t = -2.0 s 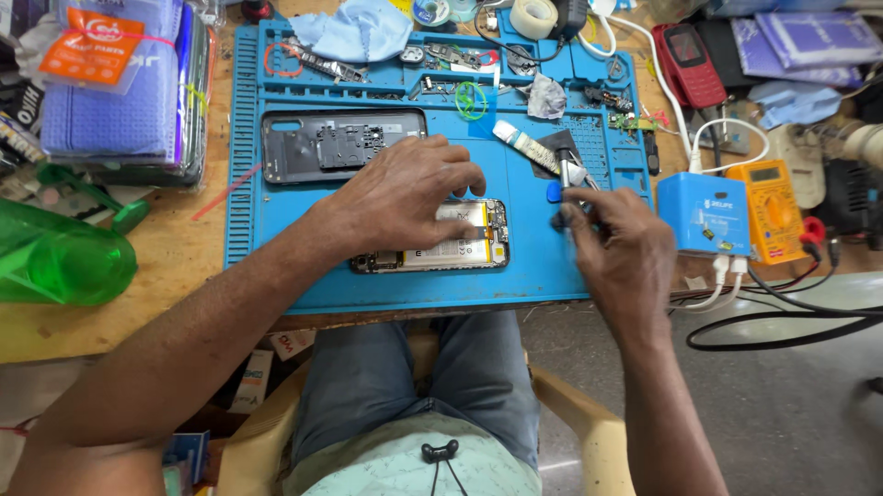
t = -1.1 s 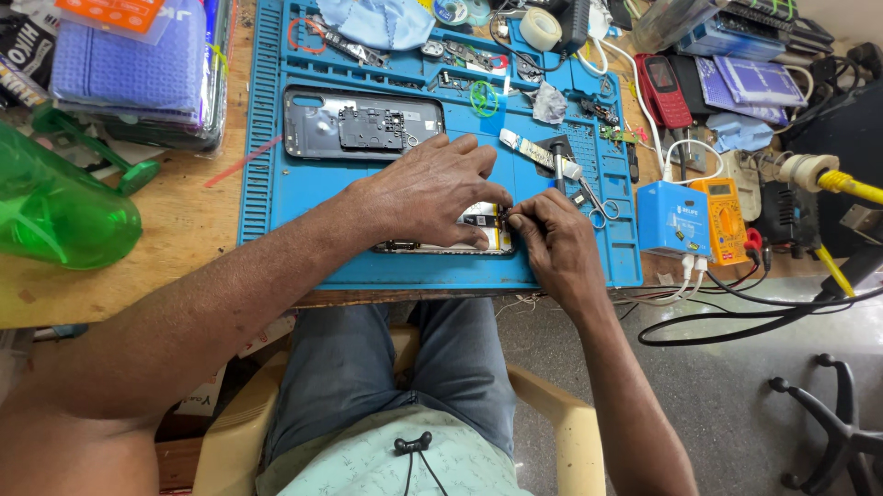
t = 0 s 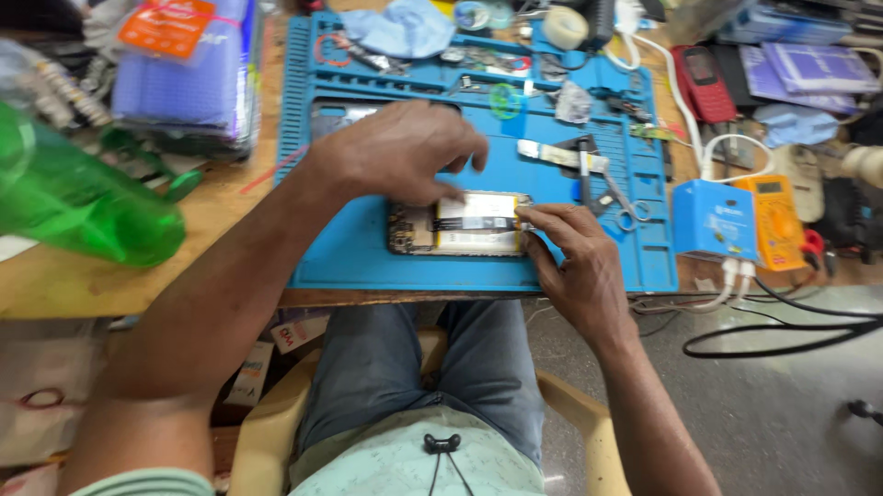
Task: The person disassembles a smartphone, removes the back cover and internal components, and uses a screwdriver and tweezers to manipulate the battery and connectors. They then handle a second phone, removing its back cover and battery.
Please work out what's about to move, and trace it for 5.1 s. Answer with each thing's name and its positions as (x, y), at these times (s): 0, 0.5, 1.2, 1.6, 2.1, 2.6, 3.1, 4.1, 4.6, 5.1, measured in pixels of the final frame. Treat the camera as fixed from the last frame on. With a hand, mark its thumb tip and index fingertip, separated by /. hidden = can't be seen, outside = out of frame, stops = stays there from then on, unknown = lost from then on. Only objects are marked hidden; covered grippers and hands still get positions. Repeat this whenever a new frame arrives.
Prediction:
opened smartphone with black screen: (459, 225) (458, 229) (474, 226) (470, 191) (443, 192) (435, 191) (463, 196) (452, 188) (481, 179) (508, 172)
phone motherboard: (411, 225) (414, 226) (422, 217) (422, 151) (413, 141) (403, 141) hidden hidden hidden hidden
left hand: (462, 201)/(475, 163) (476, 125)/(471, 91) (453, 108)/(438, 62) (347, 203)/(369, 135) (360, 177)/(448, 133) (350, 170)/(438, 132) (439, 162)/(433, 103) (399, 138)/(475, 142) (441, 83)/(520, 88) (498, 113)/(559, 60)
right hand: (525, 239)/(522, 208) (483, 238)/(447, 197) (521, 272)/(520, 173) (493, 258)/(535, 180) (468, 268)/(471, 249) (504, 292)/(510, 284) (518, 303)/(557, 258) (489, 213)/(488, 188) (606, 160)/(589, 135) (605, 148)/(604, 120)

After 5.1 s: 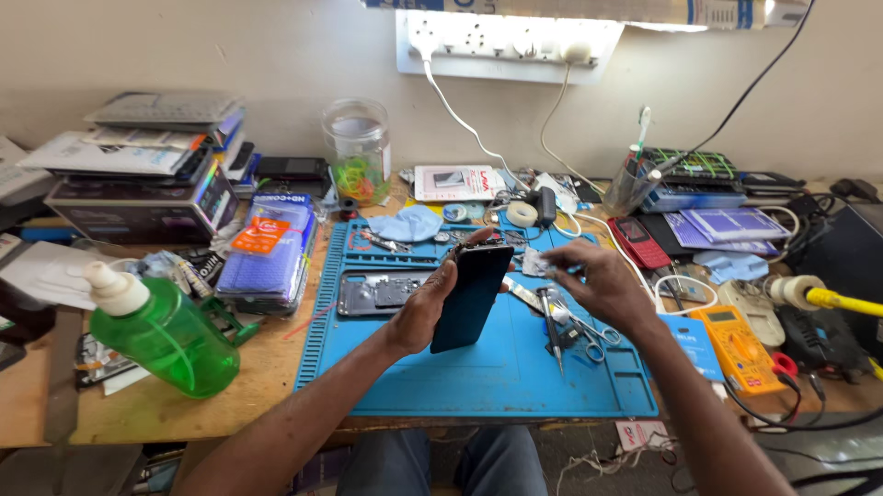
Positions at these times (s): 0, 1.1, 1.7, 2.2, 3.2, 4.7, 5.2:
opened smartphone with black screen: (469, 296) (482, 350) (476, 351) (477, 353) (468, 356) stops
phone motherboard: hidden (514, 354) (510, 355) (512, 357) (495, 355) (490, 352) (487, 350)
left hand: (450, 261)/(489, 230) (500, 393)/(516, 303) (472, 388)/(481, 312) (487, 387)/(500, 319) (487, 348)/(496, 344) (480, 342)/(477, 333) (476, 339)/(475, 327)
right hand: (548, 278)/(543, 260) (521, 391)/(523, 324) (520, 382)/(516, 325) (528, 339)/(525, 316) (566, 361)/(569, 345) (556, 367)/(562, 363) (558, 366)/(563, 363)

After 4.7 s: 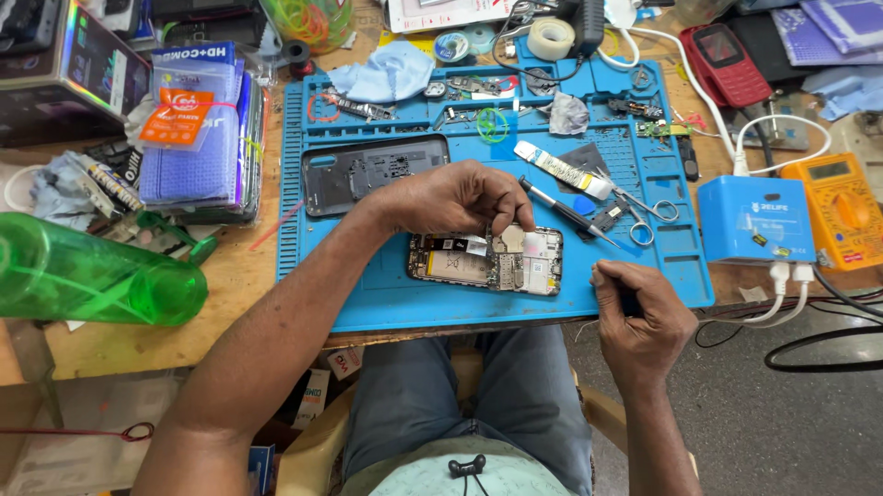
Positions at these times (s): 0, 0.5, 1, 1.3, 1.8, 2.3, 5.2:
phone motherboard: (509, 258) (506, 255) (508, 252) (509, 250) (520, 250) (529, 256) (531, 250)
left hand: (496, 243)/(492, 236) (490, 240)/(488, 227) (484, 238)/(488, 228) (487, 239)/(486, 226) (513, 238)/(518, 219) (528, 234)/(550, 211) (531, 236)/(540, 215)
right hand: (597, 270)/(606, 265) (599, 269)/(607, 265) (599, 270)/(608, 264) (602, 271)/(610, 266) (630, 230)/(634, 209) (639, 198)/(636, 181) unknown

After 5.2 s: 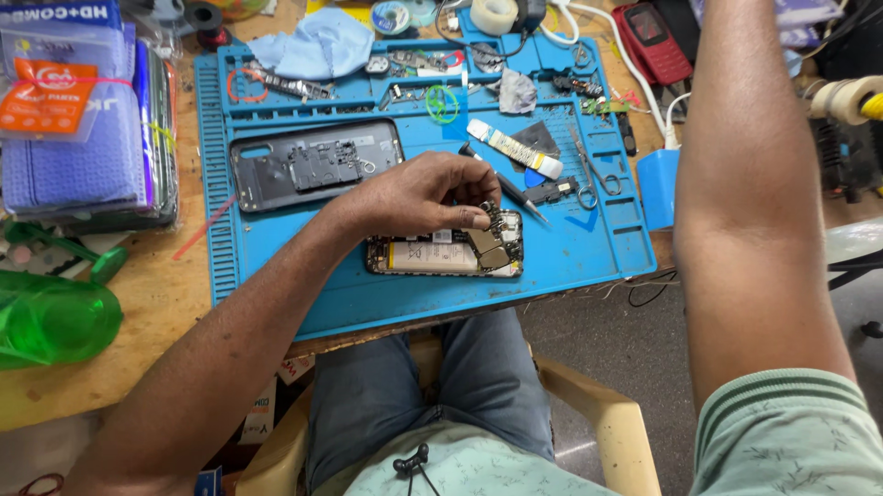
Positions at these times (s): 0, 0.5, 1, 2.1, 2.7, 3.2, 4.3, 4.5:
phone motherboard: (490, 242) (490, 237) (488, 234) (487, 232) (493, 234) (384, 130) (323, 149) (323, 149)
long metal tweezers: hidden hidden hidden (528, 293) (566, 290) (606, 295) (649, 327) (654, 316)
left hand: (490, 229)/(496, 206) (491, 220)/(502, 196) (487, 237)/(502, 204) (492, 231)/(499, 208) (491, 227)/(507, 202) (378, 118)/(385, 89) (435, 284)/(459, 196) (432, 273)/(452, 195)

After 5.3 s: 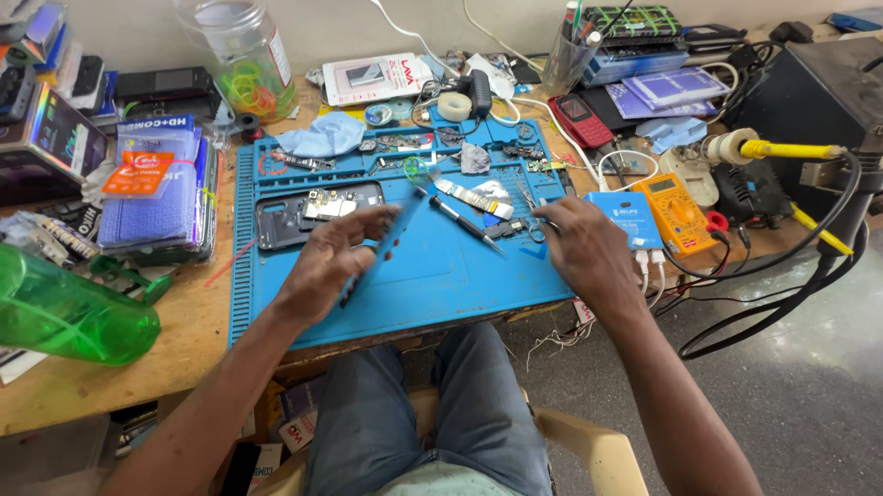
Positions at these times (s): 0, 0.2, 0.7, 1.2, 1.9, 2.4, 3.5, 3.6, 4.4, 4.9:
opened smartphone with black screen: (382, 248) (375, 208) (400, 202) (412, 221) stops
long metal tweezers: (535, 211) (542, 222) (560, 249) stops
thin black pry card: (483, 190) (483, 190) (483, 190) (481, 197) (476, 185) (483, 185) (413, 117) (412, 117) (408, 121) (403, 122)
left hand: (378, 256)/(400, 213) (333, 209)/(394, 203) (361, 179)/(424, 179) (378, 171)/(442, 191) (383, 162)/(440, 170) (379, 159)/(431, 155) (383, 158)/(438, 169) stops
right hand: (537, 230)/(537, 215) (503, 204)/(504, 193) (497, 206)/(489, 171) (497, 219)/(481, 186) (497, 212)/(474, 182) (500, 210)/(477, 177) (432, 150)/(430, 127) (431, 150)/(428, 128) (426, 153)/(422, 128) (422, 153)/(413, 128)

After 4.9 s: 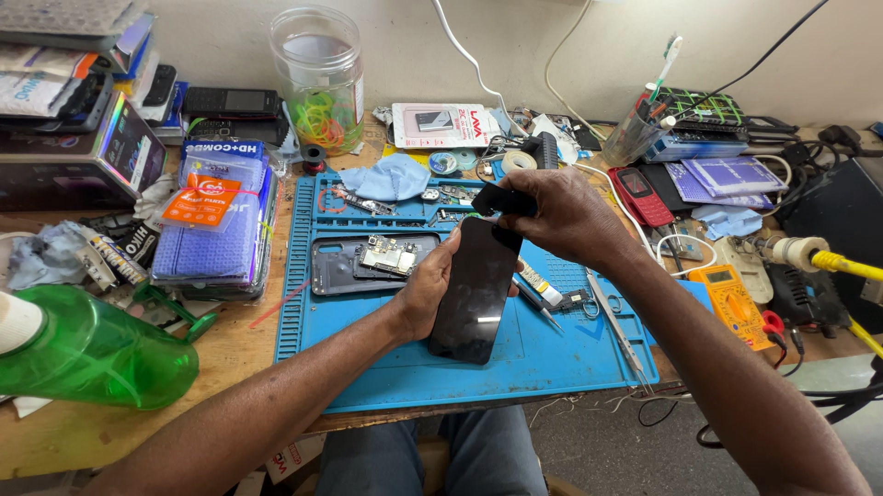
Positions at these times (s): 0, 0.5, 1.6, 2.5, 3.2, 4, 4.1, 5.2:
left hand: (456, 225)/(509, 244) (454, 224)/(504, 237) (460, 236)/(507, 216) (451, 232)/(515, 246) (454, 235)/(514, 252) (445, 230)/(512, 250) stops

